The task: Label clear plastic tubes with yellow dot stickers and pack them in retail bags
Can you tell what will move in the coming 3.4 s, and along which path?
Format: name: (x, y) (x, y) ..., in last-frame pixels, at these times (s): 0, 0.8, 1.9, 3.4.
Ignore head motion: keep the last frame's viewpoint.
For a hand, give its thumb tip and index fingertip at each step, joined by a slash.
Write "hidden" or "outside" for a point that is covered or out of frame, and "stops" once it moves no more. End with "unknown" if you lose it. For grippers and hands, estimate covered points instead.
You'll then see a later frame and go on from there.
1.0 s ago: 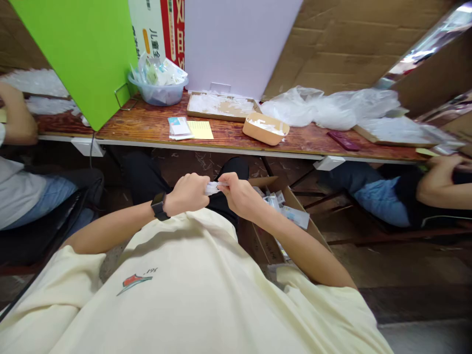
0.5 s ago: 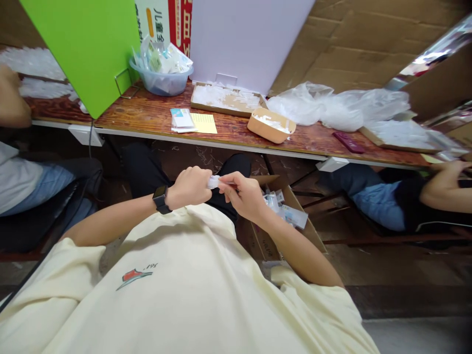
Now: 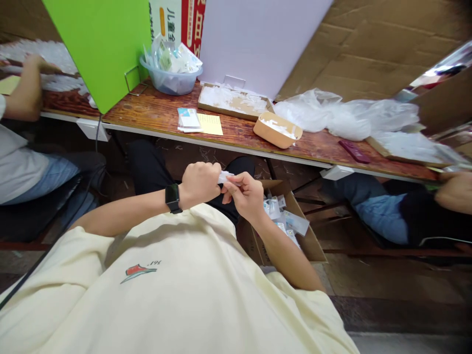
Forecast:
bunch of clear plastic tubes: (223, 177) (226, 176) (227, 174) (203, 177)
left hand: (217, 180)/(214, 175) (220, 178)/(217, 172) (216, 181)/(219, 182) (203, 186)/(202, 183)
right hand: (225, 182)/(230, 183) (234, 182)/(225, 173) (248, 172)/(245, 168) (210, 172)/(209, 175)

